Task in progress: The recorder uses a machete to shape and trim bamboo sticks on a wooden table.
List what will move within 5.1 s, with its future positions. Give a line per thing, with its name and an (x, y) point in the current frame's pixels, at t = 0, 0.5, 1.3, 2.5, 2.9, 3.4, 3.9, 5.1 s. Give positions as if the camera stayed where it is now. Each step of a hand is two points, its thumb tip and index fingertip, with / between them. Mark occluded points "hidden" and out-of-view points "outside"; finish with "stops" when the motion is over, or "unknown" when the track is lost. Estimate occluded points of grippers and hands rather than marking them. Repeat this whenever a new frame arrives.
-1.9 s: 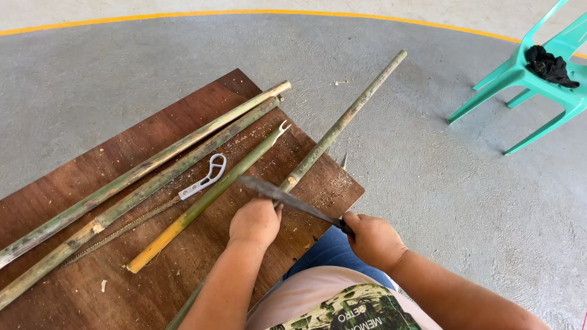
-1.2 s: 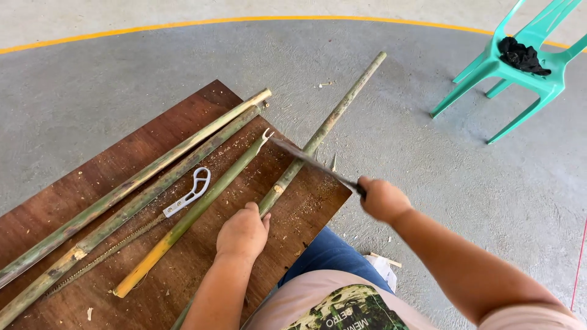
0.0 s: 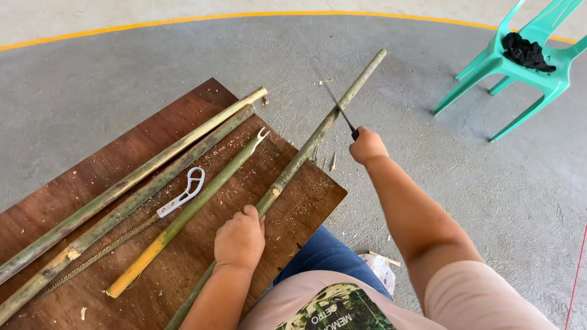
machete with dark handle: (340, 110) (335, 102) (342, 104) (354, 129) (356, 153) (312, 167) (333, 144) (364, 105)
right hand: (353, 147)/(354, 140) (343, 145)/(347, 138) (358, 148)/(359, 141) (358, 159)/(352, 162) (358, 186)/(356, 179) (342, 184)/(344, 177) (347, 163)/(346, 162) (368, 141)/(365, 135)

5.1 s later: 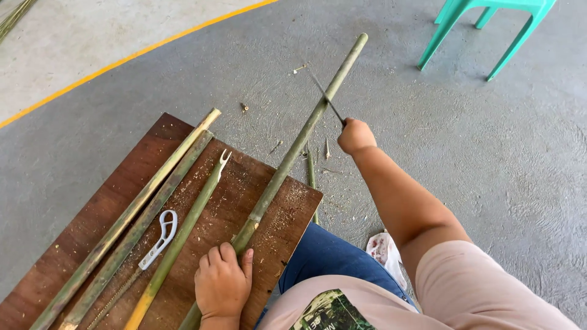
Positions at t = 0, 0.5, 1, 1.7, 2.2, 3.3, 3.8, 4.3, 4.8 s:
machete with dark handle: (328, 101) (325, 95) (321, 101) (303, 146) (314, 129) (324, 99) (321, 108) (352, 89) (380, 139)
left hand: (251, 250)/(227, 254) (254, 248)/(231, 252) (258, 249)/(232, 246) (263, 252)/(233, 245) (266, 254)/(235, 241) (276, 261)/(237, 239) (275, 260)/(236, 239) (272, 256)/(237, 239) (234, 247)/(220, 240)
right hand: (343, 136)/(339, 130) (346, 131)/(344, 126) (341, 132)/(338, 128) (330, 160)/(329, 156) (336, 146)/(333, 144) (340, 130)/(340, 125) (337, 136)/(338, 130) (349, 120)/(352, 116) (371, 159)/(373, 159)

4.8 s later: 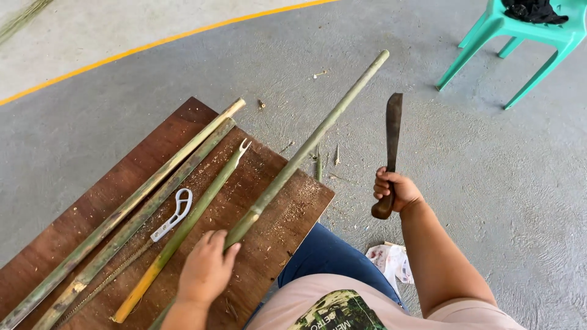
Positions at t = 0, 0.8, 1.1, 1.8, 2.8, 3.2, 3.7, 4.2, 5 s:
machete with dark handle: (392, 156) (347, 150) (305, 177) (295, 177) (292, 182) (280, 196) (276, 207) (290, 174) (292, 175)
long green mottled bamboo pole: (271, 192) (232, 228) (222, 234) (218, 239) (251, 236) (248, 238) (237, 236) stops
left hand: (238, 244)/(225, 235) (154, 314)/(149, 295) (124, 317)/(114, 314) outside outside outside outside outside outside
right hand: (380, 174)/(383, 175) (348, 185)/(351, 185) (330, 200)/(331, 192) (322, 201)/(325, 196) (317, 214)/(333, 215) (322, 217)/(329, 219) (310, 226)/(317, 225) (317, 196)/(324, 201) (322, 196)/(328, 202)

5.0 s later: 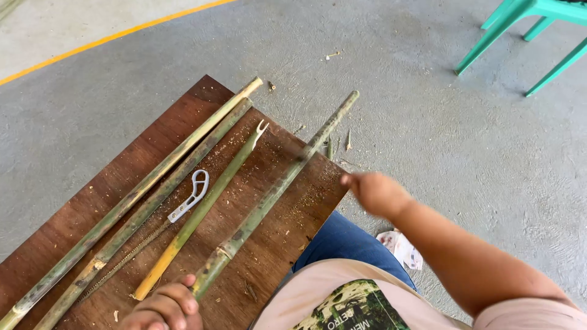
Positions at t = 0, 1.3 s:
left hand: (152, 325)/(166, 324) outside

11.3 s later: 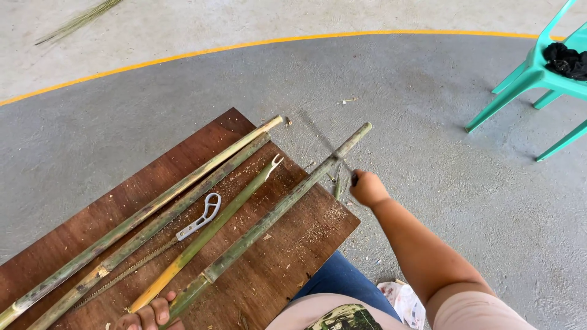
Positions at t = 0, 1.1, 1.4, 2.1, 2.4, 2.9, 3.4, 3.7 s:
machete with dark handle: (334, 151) (342, 145) (326, 152) (314, 160) (328, 144) (340, 154) (247, 249) (262, 223)
long green mottled bamboo pole: (255, 233) (246, 231) (242, 221) (240, 220) (246, 220) (251, 223) (255, 233) (244, 241)
left hand: (129, 319)/outside (130, 306)/(138, 310) (132, 303)/(142, 301) (133, 301)/(139, 297) (143, 303)/(144, 305) (164, 314)/(166, 310) outside/(196, 328) outside/(183, 327)
right hand: (352, 185)/(353, 180) (350, 187)/(351, 182) (345, 183)/(347, 179) (345, 183)/(343, 179) (348, 183)/(347, 181) (349, 201)/(355, 199) (294, 267)/(302, 258) (289, 268)/(301, 257)

